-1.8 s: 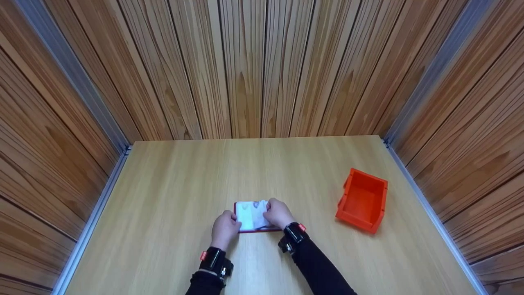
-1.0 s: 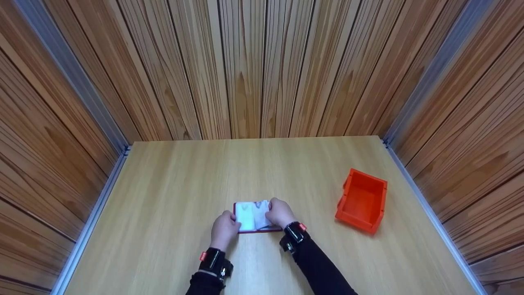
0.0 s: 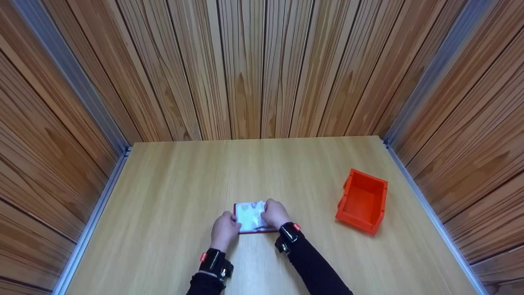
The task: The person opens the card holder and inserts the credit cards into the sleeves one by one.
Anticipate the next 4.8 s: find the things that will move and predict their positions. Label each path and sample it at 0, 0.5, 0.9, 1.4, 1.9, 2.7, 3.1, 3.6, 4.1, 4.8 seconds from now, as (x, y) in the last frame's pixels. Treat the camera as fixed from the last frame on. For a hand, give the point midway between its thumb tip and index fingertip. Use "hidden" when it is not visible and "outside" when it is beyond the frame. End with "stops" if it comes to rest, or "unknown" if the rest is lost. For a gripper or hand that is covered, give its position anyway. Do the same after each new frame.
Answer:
white patterned credit card: (256, 215) (254, 216) (250, 216) (247, 217) stops
right hand: (269, 214) (265, 214) (261, 215) (259, 215) (259, 216) (264, 207) (271, 204) (280, 207) (284, 211) (294, 210)

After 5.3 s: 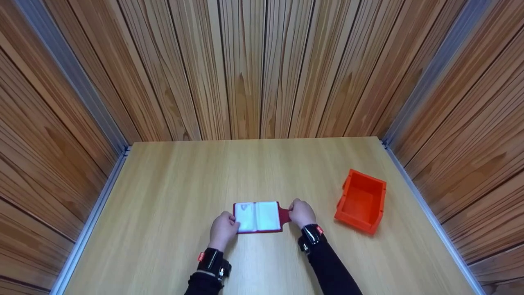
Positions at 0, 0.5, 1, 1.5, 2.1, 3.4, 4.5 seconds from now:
red card holder: (257, 217) (258, 217) (257, 217) (258, 217) (257, 217) (263, 216) (268, 214)
left hand: (240, 223) (240, 222) (236, 216) (235, 218) (237, 219) (251, 208) (270, 217)

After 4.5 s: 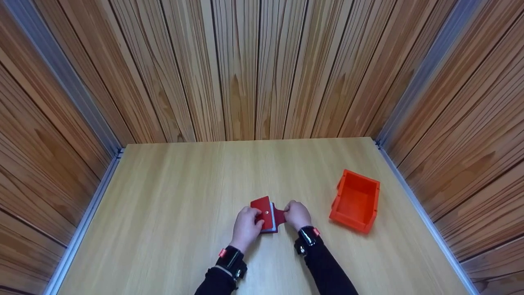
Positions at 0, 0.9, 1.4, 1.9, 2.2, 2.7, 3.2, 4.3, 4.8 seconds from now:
right hand: (290, 213) (290, 214) (291, 213) (290, 213) (289, 213) (283, 212) (276, 214) stops

